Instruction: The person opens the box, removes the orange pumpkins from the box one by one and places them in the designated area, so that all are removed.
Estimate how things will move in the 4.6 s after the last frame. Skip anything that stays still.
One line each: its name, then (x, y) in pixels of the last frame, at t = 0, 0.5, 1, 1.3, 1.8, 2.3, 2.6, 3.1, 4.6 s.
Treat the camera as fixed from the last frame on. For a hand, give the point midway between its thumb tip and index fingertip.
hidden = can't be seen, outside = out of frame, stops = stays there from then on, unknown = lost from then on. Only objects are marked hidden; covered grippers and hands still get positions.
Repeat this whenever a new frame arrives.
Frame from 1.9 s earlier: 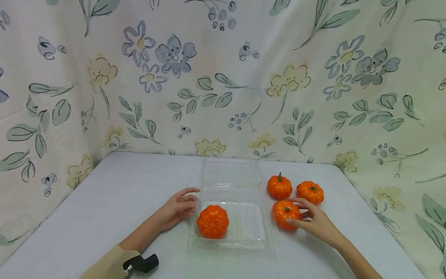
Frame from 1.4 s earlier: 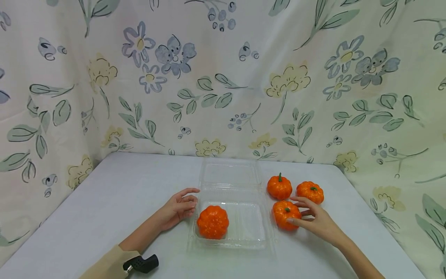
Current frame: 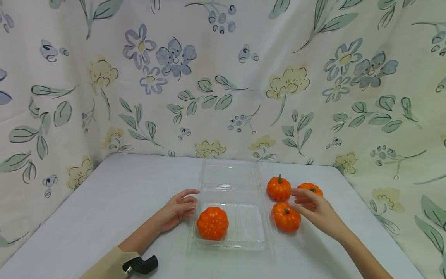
right hand: (290, 199) (279, 196) (267, 195) (259, 194) (245, 197) (232, 201) (225, 204) (217, 210) (216, 215)

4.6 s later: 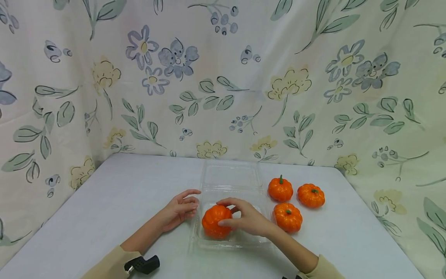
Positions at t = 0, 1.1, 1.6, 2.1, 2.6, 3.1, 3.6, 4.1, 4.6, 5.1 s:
small orange pumpkin: (217, 222) (227, 220) (228, 220) (230, 220) (231, 219) (233, 215) (237, 213) (242, 212) (247, 210) (251, 208)
right hand: (217, 215) (228, 215) (228, 211) (230, 212) (233, 214) (237, 212) (240, 213) (245, 211) (250, 206) (255, 208)

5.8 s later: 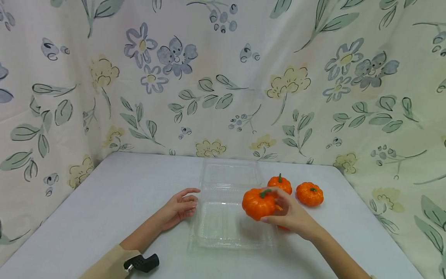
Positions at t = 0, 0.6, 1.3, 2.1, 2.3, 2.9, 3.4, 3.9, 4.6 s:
small orange pumpkin: (259, 205) (267, 207) (275, 207) (287, 206) (291, 206) (304, 207) (315, 209) (320, 212) (318, 216)
right hand: (263, 205) (267, 208) (277, 205) (291, 202) (295, 201) (309, 201) (321, 205) (326, 208) (325, 211)

